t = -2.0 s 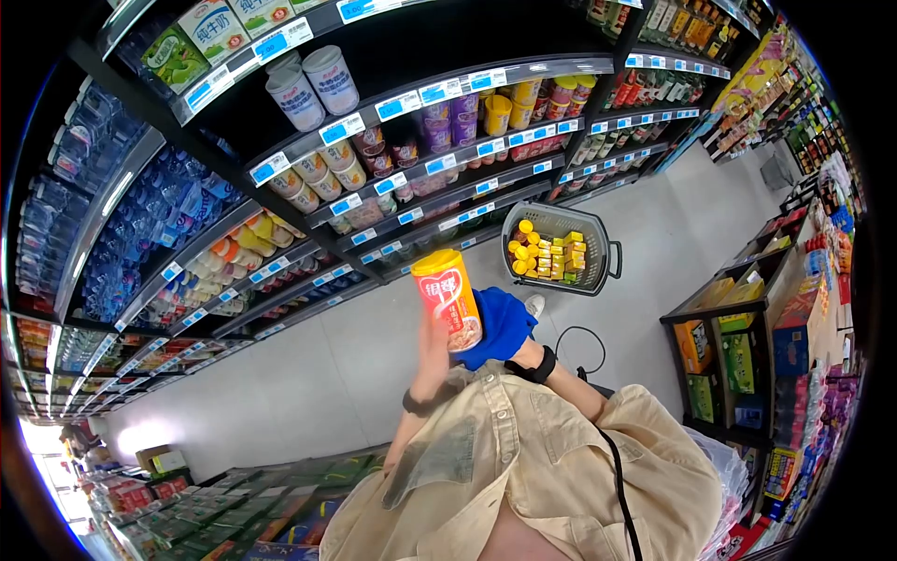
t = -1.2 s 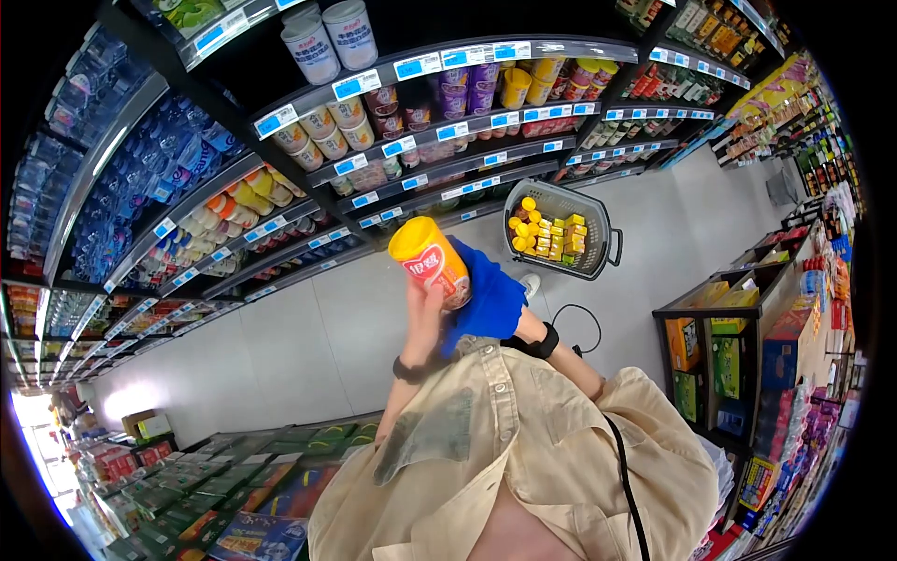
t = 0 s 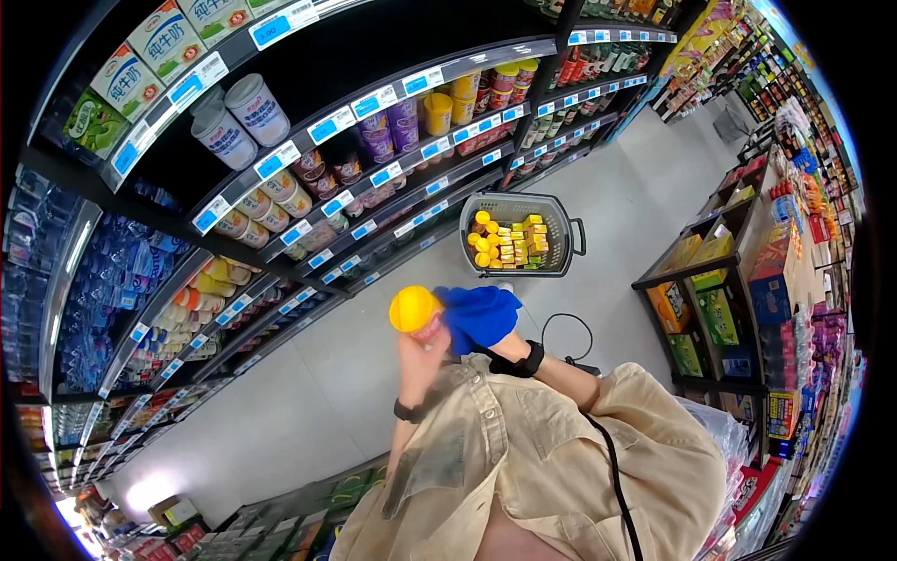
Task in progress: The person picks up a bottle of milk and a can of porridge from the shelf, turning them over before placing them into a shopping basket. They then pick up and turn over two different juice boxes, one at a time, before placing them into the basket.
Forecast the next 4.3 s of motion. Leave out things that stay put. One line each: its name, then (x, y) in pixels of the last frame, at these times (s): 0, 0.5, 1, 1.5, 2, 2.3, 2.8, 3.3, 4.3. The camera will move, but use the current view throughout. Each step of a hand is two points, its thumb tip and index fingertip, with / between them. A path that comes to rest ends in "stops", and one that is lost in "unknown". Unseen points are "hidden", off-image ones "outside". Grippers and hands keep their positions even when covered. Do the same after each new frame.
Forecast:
yellow and red porridge can: (418, 316) (403, 292) (385, 251) (374, 270) (358, 309) (365, 310) (369, 301) (366, 301) (369, 204)
blue cleaning cloth: (478, 316) (488, 302) (479, 289) (454, 304) (441, 328) (444, 326) (454, 322) (452, 321) (477, 299)
left hand: (447, 329)/(427, 307) (400, 292)/(396, 281) (382, 241)/(378, 236) (379, 262)/(368, 252) (357, 303)/(355, 295) (357, 306)/(364, 297) (349, 297)/(380, 283) (346, 297)/(378, 284) (374, 204)/(358, 187)
right hand: (448, 318)/(442, 303) (474, 304)/(463, 303) (464, 296)/(458, 296) (449, 291)/(429, 298) (424, 336)/(416, 331) (426, 341)/(416, 333) (437, 334)/(430, 338) (434, 331)/(425, 334) (462, 304)/(452, 306)

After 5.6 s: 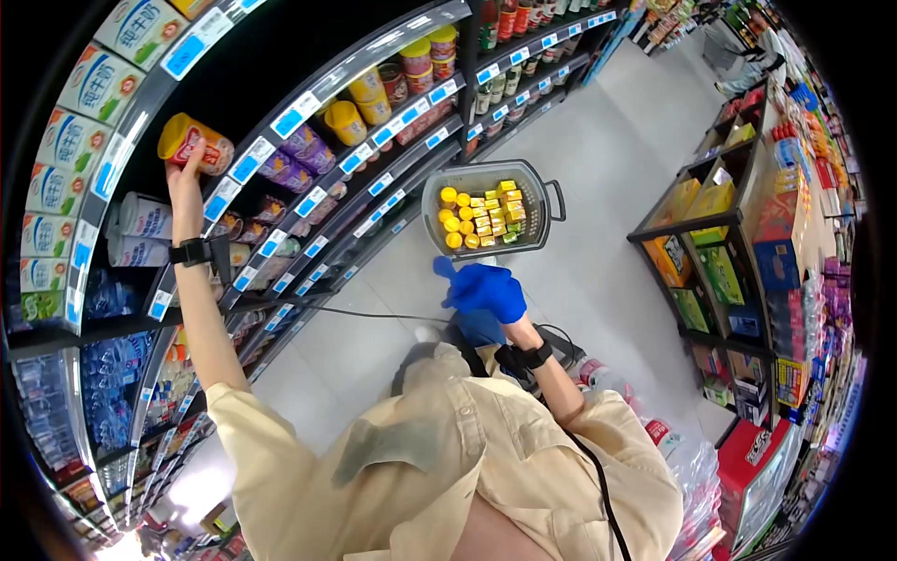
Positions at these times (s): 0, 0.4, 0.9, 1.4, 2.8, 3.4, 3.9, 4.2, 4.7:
blue cleaning cloth: (484, 290) (483, 292) (493, 281) (525, 261) (543, 268) (522, 298) (512, 308) stops
left hand: (198, 141)/(189, 135) (200, 139)/(186, 136) (227, 169)/(185, 166) (466, 187)/(472, 182) (477, 196)/(478, 195) (509, 200)/(520, 191) (493, 199)/(494, 194) (492, 203)/(495, 196) (519, 218)/(521, 217)
right hand: (463, 297)/(460, 288) (464, 294)/(458, 291) (471, 283)/(467, 271) (515, 284)/(514, 262) (554, 285)/(557, 289) (539, 314)/(540, 321) (528, 321)/(528, 329) stops

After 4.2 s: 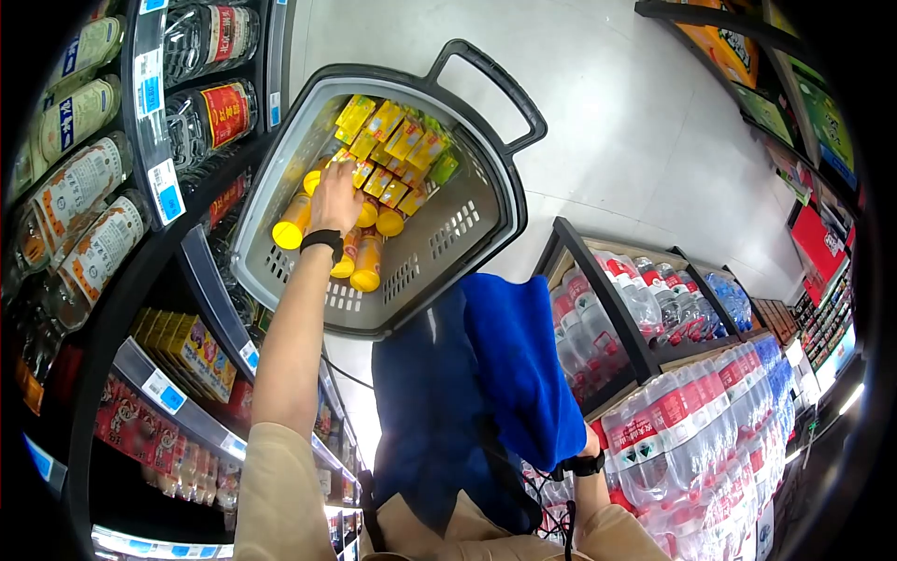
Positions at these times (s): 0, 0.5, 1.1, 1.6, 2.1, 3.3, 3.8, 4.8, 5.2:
blue cleaning cloth: (523, 369) (523, 366) (543, 428) outside outside outside outside hidden outside
yellow and pink juice box: (428, 149) (399, 139) (400, 538) hidden outside outside outside hidden hidden
left hand: (357, 193)/(351, 168) (433, 161)/(435, 149) (380, 548)/(349, 490) unknown
right hand: (555, 415)/(559, 399) (550, 411)/(554, 397) (553, 439)/(543, 404) outside outside outside outside unknown

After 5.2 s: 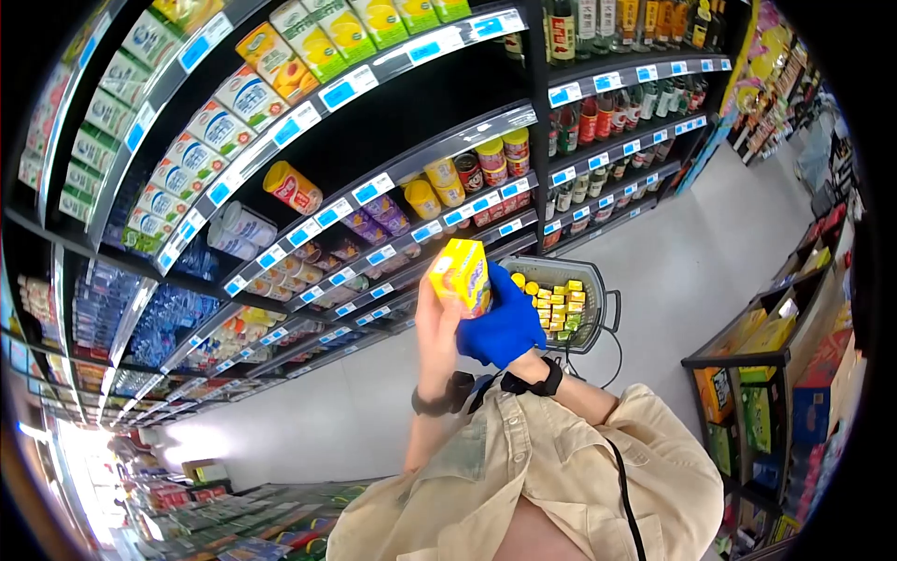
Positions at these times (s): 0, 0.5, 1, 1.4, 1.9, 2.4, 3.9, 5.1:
blue cleaning cloth: (500, 325) (497, 322) (504, 315) (505, 311) (545, 308) (528, 313) (508, 304) (523, 294)
yellow and pink juice box: (461, 278) (450, 301) (432, 300) (454, 298) (486, 278) (465, 281) (466, 278) (490, 310)
left hand: (459, 298)/(443, 260) (439, 293)/(443, 279) (408, 294)/(408, 280) (448, 302)/(438, 276) (497, 283)/(465, 249) (479, 281)/(440, 249) (459, 278)/(444, 253) (494, 299)/(464, 253)
right hand: (458, 313)/(473, 267) (464, 329)/(463, 262) (481, 339)/(463, 280) (469, 321)/(472, 255) (503, 302)/(517, 259) (494, 309)/(486, 260) (477, 300)/(476, 254) (492, 304)/(476, 258)

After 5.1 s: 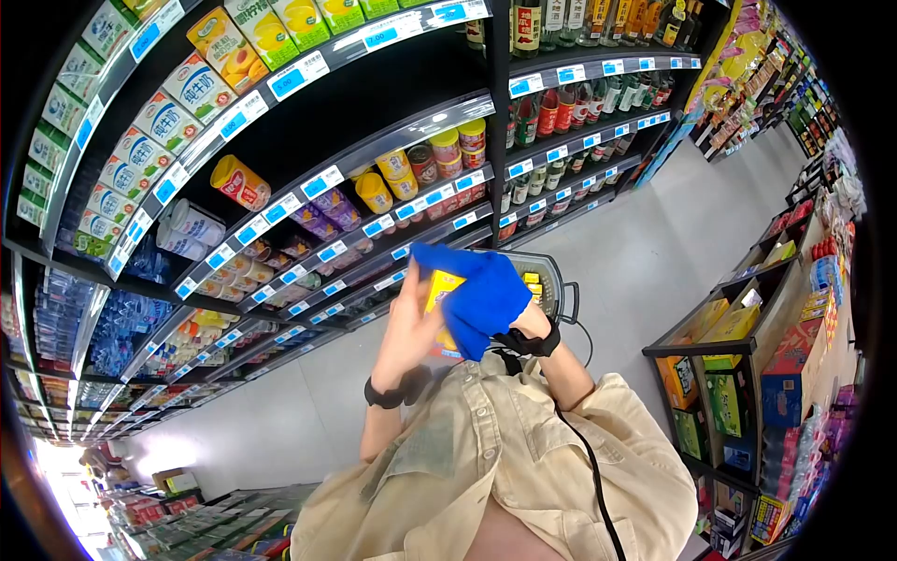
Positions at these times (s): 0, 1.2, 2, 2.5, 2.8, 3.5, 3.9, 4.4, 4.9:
blue cleaning cloth: (478, 292) (468, 312) (434, 327) (456, 310) (464, 308) (480, 296) (492, 295) (465, 302) (475, 299)
yellow and pink juice box: (444, 309) (417, 275) (365, 301) (387, 311) (404, 292) (302, 153) stops
left hand: (447, 297)/(415, 249) (409, 275)/(380, 234) (318, 303)/(336, 248) (435, 319)/(347, 301) (449, 301)/(369, 271) (320, 148)/(268, 143) (325, 136)/(287, 128) (317, 132)/(293, 121) (311, 133)/(287, 122)
right hand: (445, 303)/(428, 254) (431, 309)/(422, 288) (405, 338)/(386, 284) (422, 312)/(404, 287) (434, 289)/(416, 279) (458, 280)/(458, 299) (472, 282)/(469, 296) (464, 295)/(445, 281) (465, 300)/(449, 276)

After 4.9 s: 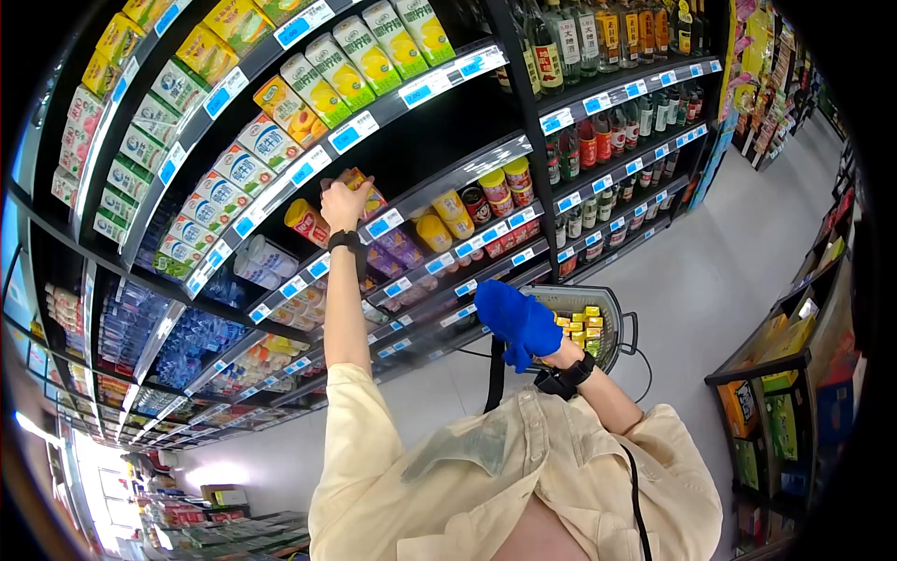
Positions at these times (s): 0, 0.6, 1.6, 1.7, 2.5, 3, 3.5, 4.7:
blue cleaning cloth: (517, 321) (514, 322) (617, 296) (619, 304) (605, 388) (584, 418) (606, 371) (577, 323)
yellow and pink juice box: hidden hidden (594, 311) (594, 311) (594, 311) (596, 326) (586, 314) (553, 285)
left hand: (370, 181)/(349, 171) (368, 183)/(351, 172) (439, 219)/(436, 202) (464, 240)/(463, 227) (573, 334)/(575, 321) (589, 335)/(590, 325) (568, 317)/(568, 312) (549, 321)/(555, 253)
right hand: (507, 321)/(494, 301) (504, 323)/(491, 298) (610, 290)/(609, 279) (618, 298)/(613, 288) (602, 398)/(603, 396) (580, 426)/(584, 426) (593, 384)/(603, 375) (548, 309)/(553, 288)

